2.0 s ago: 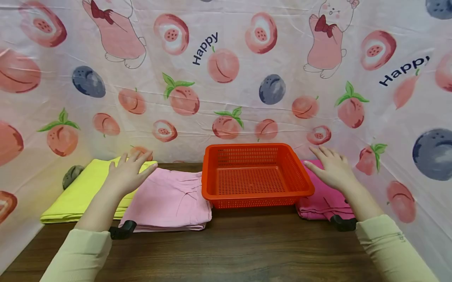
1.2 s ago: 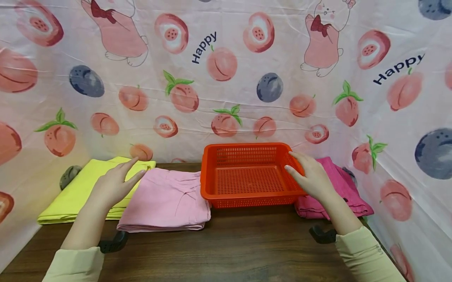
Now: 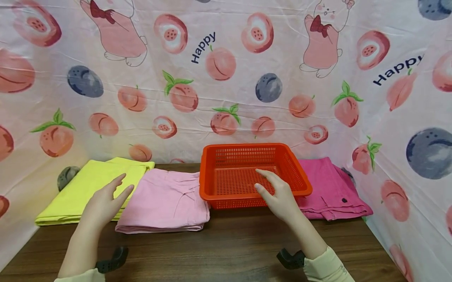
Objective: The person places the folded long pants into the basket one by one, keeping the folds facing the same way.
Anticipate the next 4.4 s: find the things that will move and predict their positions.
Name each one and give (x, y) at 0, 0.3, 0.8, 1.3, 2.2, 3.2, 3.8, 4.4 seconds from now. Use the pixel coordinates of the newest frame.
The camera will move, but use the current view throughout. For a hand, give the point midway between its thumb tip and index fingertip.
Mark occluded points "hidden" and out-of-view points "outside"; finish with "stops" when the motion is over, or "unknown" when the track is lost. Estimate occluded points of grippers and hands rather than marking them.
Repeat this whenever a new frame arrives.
left hand: (122, 180) (122, 184) (122, 191) (124, 198) (130, 209) (133, 212) stops
right hand: (246, 177) (233, 187) (217, 203) (206, 216) (194, 234) (185, 225) (182, 220) (182, 214)

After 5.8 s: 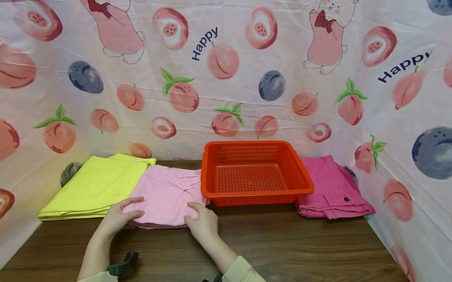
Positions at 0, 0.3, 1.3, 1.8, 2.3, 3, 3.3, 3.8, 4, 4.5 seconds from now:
folded light pink pants: (167, 195) (166, 195) (156, 196) (152, 194) (146, 189) (140, 185) (144, 181) (158, 176) (159, 176) (168, 173)
left hand: (138, 204) (136, 202) (121, 197) (115, 194) (108, 189) (98, 187) (102, 186) (112, 180) (114, 179) (122, 174)
right hand: (180, 209) (180, 208) (169, 209) (166, 208) (164, 204) (162, 201) (167, 196) (178, 186) (181, 184) (190, 177)

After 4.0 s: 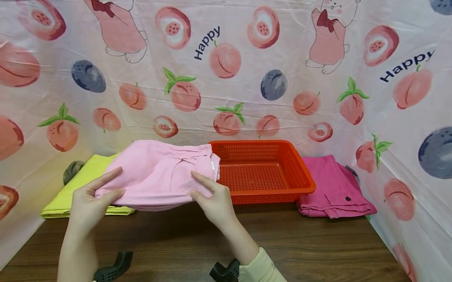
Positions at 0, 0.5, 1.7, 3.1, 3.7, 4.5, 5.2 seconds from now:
folded light pink pants: (162, 174) (171, 171) (207, 163) (245, 163) (248, 169) (247, 163) (246, 154)
left hand: (116, 177) (125, 172) (163, 163) (189, 157) (207, 159) (207, 147) (210, 133)
right hand: (183, 182) (193, 176) (229, 169) (265, 166) (268, 165) (276, 158) (282, 145)

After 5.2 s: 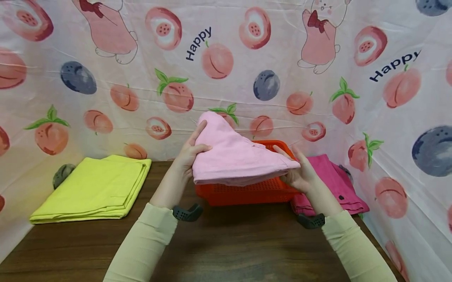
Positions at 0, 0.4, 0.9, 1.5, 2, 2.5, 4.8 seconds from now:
folded light pink pants: (239, 155) (238, 156) (243, 157) (249, 159) (251, 162) (250, 166) (245, 174)
left hand: (203, 134) (204, 132) (204, 140) (211, 147) (214, 150) (215, 155) unknown
right hand: (275, 145) (260, 150) (265, 151) (269, 150) (269, 153) (267, 159) (262, 180)

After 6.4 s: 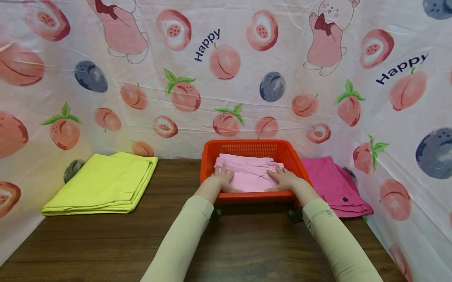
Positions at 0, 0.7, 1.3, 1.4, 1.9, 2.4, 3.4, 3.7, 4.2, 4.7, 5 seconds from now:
right hand: (259, 180) (262, 181) (262, 183) (262, 182) (261, 183) (253, 179) (255, 184) (255, 182) (269, 179) (267, 174) (266, 164)

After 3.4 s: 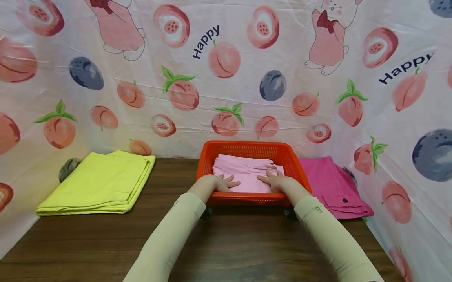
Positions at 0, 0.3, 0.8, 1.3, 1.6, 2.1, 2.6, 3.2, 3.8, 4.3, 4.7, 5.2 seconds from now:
left hand: (231, 188) (231, 188) (231, 189) (231, 189) (231, 189) (232, 187) (233, 188) (234, 187) (231, 183) (235, 175) (242, 173) (256, 177)
right hand: (254, 184) (254, 183) (268, 179) (267, 174) (265, 164) (254, 180) (255, 182) (255, 179) (260, 174) (266, 173) (277, 177) (290, 183)

